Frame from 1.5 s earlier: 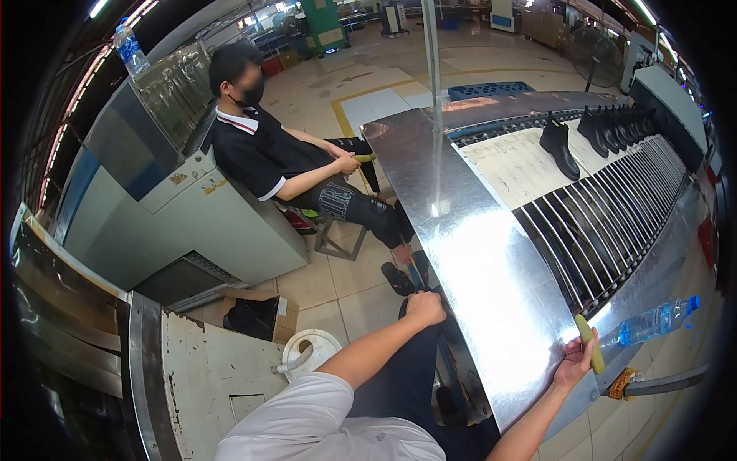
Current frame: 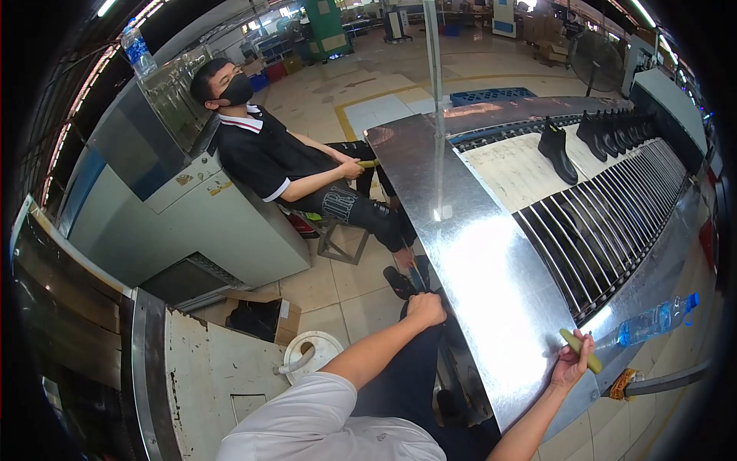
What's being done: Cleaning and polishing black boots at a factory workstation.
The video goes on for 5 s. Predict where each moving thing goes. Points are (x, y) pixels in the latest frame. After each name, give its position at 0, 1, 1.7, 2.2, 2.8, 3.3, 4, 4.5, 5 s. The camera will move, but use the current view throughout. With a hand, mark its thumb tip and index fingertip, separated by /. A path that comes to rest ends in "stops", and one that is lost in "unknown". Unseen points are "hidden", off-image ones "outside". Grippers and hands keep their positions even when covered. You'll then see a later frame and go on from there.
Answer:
olive-green hand brush: (580, 350) (570, 345) (572, 350) (568, 346) stops
right hand: (589, 342)/(586, 336) (570, 331)/(572, 326) (573, 333)/(574, 327) (569, 333)/(569, 327) (569, 332)/(569, 327) (565, 333)/(566, 327) stops

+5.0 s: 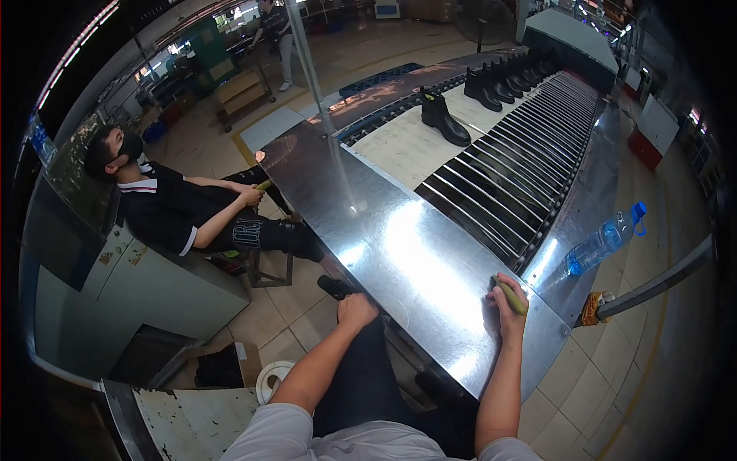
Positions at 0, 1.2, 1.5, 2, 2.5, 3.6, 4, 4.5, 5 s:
olive-green hand brush: (509, 295) (512, 295) (512, 295) (512, 295) (512, 294) (498, 280) (476, 305) (487, 309) (489, 309)
left hand: (370, 303)/(364, 304) (371, 305)/(365, 305) (371, 304)/(366, 305) (372, 306)/(365, 306) (372, 304)/(365, 305) (399, 355)/(387, 362) outside outside outside
right hand: (497, 289)/(500, 279) (499, 289)/(502, 278) (499, 289)/(502, 277) (501, 289)/(504, 277) (500, 288)/(503, 277) (483, 274)/(485, 282) (469, 296)/(482, 287) (478, 302)/(490, 288) (476, 301)/(491, 287)

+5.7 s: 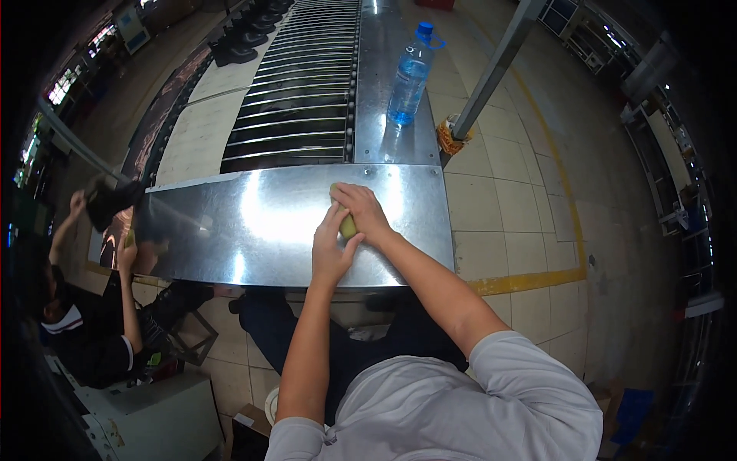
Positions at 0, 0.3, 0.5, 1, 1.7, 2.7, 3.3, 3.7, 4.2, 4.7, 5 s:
olive-green hand brush: (344, 217) (328, 207) (328, 206) (331, 210) (339, 211) (323, 244) (318, 231) (314, 233) (333, 236) (299, 233) (308, 228)
left hand: (362, 235)/(349, 208) (333, 234)/(330, 220) (329, 234)/(323, 215) (329, 236)/(321, 210) (334, 234)/(327, 216) (333, 228)/(330, 232) (326, 221)/(320, 217) (325, 219)/(315, 214) (346, 225)/(325, 199) (320, 216)/(318, 206) (317, 217)/(311, 202)
right hand: (343, 211)/(336, 193) (346, 206)/(342, 199) (343, 207)/(340, 201) (347, 208)/(344, 201) (351, 203)/(349, 198) (351, 205)/(349, 201) (349, 207)/(349, 203) (352, 203)/(351, 200) (338, 249)/(326, 225) (329, 255)/(318, 230) (329, 250)/(321, 226)

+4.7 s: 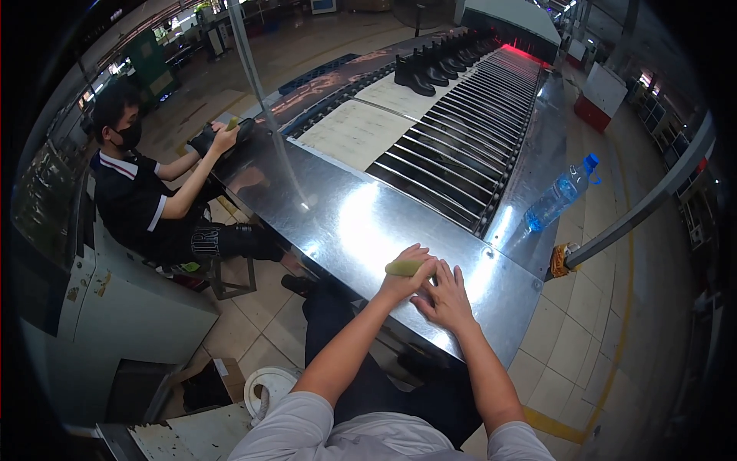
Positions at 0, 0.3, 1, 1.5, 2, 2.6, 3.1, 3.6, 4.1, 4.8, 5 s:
olive-green hand brush: (404, 267) (413, 269) (436, 261) (440, 270) (442, 268) (450, 283) (440, 281) (452, 281) (468, 270) (439, 284) (469, 285)
left hand: (430, 266)/(432, 256) (427, 265)/(430, 249) (430, 270)/(429, 257) (434, 284)/(440, 262) (428, 283)/(435, 264) (432, 296)/(437, 276) (427, 293)/(434, 273) (439, 297)/(445, 279) (458, 276)/(463, 265) (432, 297)/(440, 278) (455, 296)/(466, 279)
right hand: (415, 301)/(419, 275) (418, 296)/(424, 273) (427, 288)/(433, 269) (426, 288)/(428, 270) (425, 287)/(425, 266) (421, 287)/(423, 261) (420, 286)/(424, 262) (418, 287)/(422, 260) (425, 285)/(430, 257) (417, 285)/(423, 257) (425, 290)/(428, 262)

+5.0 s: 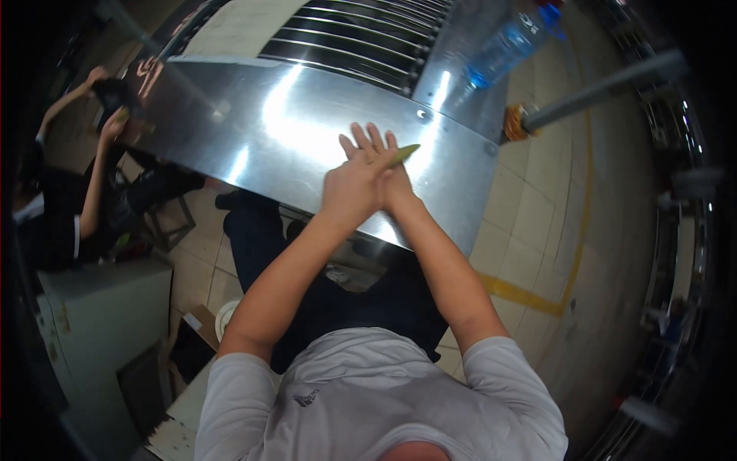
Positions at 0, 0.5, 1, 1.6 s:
olive-green hand brush: (397, 157) (352, 170) (348, 143) (351, 154)
left hand: (383, 173)/(392, 150) (343, 195)/(343, 169) (339, 163)/(337, 141) (345, 178)/(340, 151)

